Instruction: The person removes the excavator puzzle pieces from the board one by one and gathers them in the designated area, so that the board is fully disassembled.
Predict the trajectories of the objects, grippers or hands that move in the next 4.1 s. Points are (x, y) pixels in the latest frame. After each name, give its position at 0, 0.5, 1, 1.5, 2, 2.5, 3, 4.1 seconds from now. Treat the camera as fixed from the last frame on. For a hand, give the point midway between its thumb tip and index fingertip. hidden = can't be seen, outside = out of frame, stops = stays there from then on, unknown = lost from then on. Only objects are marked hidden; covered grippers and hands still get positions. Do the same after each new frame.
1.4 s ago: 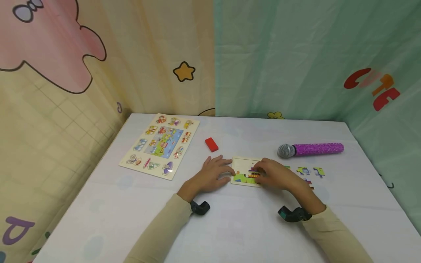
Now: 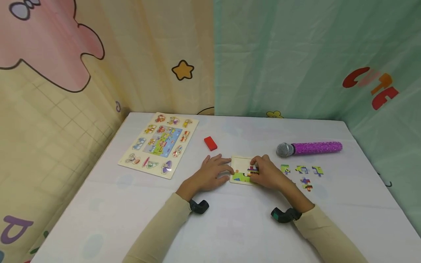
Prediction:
purple and red jigsaw piece: (253, 169) (253, 169) (253, 169) (254, 170) (255, 168) (256, 166) (300, 167) (322, 183)
right hand: (251, 172) (250, 173) (250, 173) (250, 173) (251, 171) (252, 169) (297, 166) (324, 183)

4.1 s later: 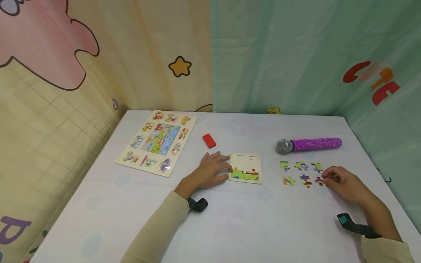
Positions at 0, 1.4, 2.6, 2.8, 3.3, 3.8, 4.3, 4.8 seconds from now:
green jigsaw piece with a blue corner: (237, 174) (237, 174) (237, 174) (236, 173) (236, 173) (235, 173) (240, 174) (282, 189)
right hand: (324, 179) (301, 171) (236, 176) (236, 175) (236, 174) (237, 171) (243, 171) (287, 189)

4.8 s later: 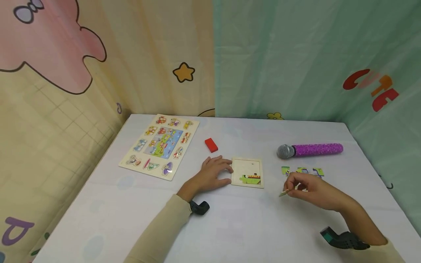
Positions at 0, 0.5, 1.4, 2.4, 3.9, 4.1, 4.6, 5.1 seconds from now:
green jigsaw piece with a blue corner: (284, 192) (299, 204) (294, 202) stops
right hand: (289, 193) (302, 202) (296, 201) (285, 195) (250, 182) stops

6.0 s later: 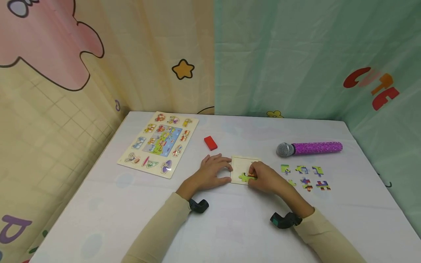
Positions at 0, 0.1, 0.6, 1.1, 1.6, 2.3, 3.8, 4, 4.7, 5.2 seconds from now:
green jigsaw edge piece with tabs: (245, 178) (245, 177) (246, 176) (247, 174) (282, 171) (309, 199) (311, 201) stops
right hand: (250, 180) (250, 179) (250, 179) (251, 173) (286, 171) (313, 196) (317, 199) (317, 198) (271, 176) (253, 180)

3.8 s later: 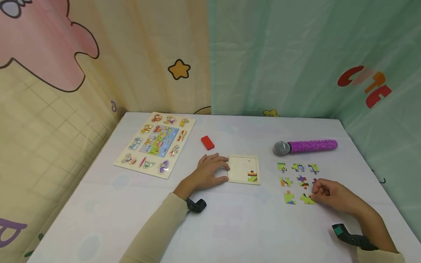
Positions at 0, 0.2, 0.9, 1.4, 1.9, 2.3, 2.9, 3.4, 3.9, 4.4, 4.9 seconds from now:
green jigsaw corner piece with orange track: (252, 176) (252, 176) (252, 176) (252, 176) (252, 176) (253, 176) (253, 176) (268, 162) (321, 186) (325, 197) (324, 197)
right hand: (313, 196) (313, 196) (268, 175) (250, 178) (251, 178) (252, 178) (253, 175) (270, 164) (324, 185) (327, 198) (326, 196)

